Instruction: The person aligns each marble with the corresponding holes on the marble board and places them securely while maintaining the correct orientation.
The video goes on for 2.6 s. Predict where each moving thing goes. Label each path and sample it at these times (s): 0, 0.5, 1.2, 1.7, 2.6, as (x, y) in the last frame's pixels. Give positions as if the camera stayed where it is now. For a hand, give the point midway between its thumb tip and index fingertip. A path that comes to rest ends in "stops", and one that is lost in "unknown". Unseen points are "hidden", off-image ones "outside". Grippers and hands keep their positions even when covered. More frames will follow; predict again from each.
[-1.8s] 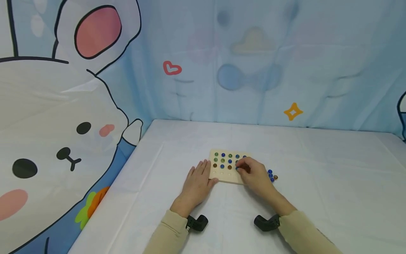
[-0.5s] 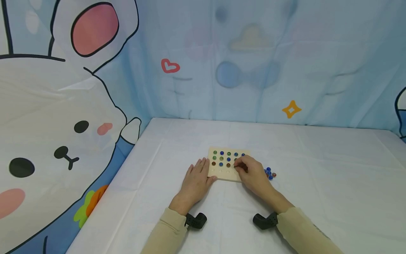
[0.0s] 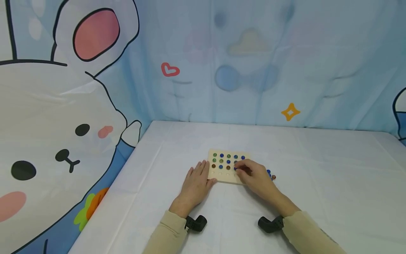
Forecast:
right hand: (246, 167) (253, 165) (268, 163) (280, 163) (282, 171)

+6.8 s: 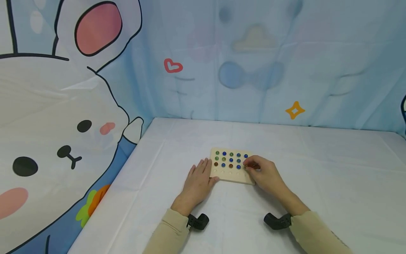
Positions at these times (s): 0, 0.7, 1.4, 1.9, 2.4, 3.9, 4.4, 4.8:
right hand: (255, 165) (255, 166) (255, 167) (257, 166) (267, 164) (287, 171) (283, 175) (282, 176)

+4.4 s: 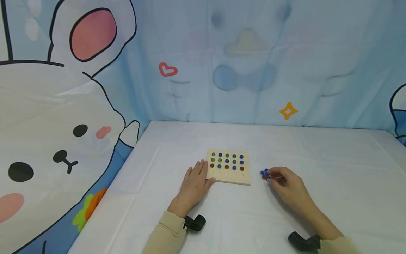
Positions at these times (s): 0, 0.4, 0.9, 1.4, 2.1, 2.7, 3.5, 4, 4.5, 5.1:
blue glass marble: (268, 179) (268, 178) (268, 178) (268, 178) (268, 177) (264, 174) (251, 169) (240, 168) (227, 168) (215, 171)
right hand: (278, 174) (277, 176) (277, 177) (277, 178) (277, 176) (274, 173) (260, 168) (249, 166) (237, 166) (225, 168)

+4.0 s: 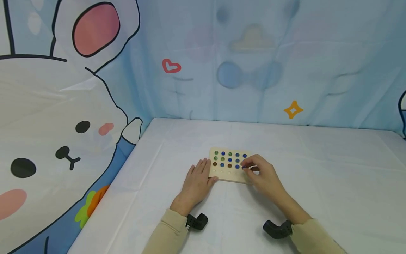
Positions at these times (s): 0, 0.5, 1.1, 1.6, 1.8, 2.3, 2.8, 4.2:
blue glass marble: (243, 167) (230, 167) (218, 170) (216, 170) stops
right hand: (253, 165) (240, 166) (228, 167) (225, 168) (225, 167) (225, 169) (226, 168) (254, 165)

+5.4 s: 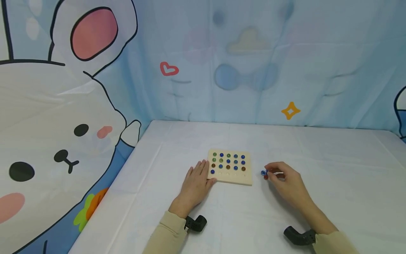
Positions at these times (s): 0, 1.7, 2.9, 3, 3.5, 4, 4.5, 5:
reddish-brown glass marble: (266, 177) (265, 176) (264, 175) (263, 174) (258, 172) (249, 170) (237, 170) (228, 170)
right hand: (276, 169) (274, 175) (274, 172) (273, 172) (267, 169) (259, 168) (247, 168) (238, 168)

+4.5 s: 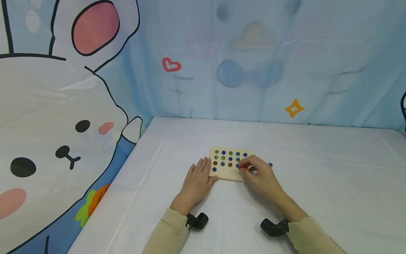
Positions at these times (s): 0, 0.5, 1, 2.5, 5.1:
reddish-brown glass marble: (240, 169) (230, 168) (224, 169) stops
right hand: (250, 166) (240, 166) (234, 167) (234, 167) (280, 165)

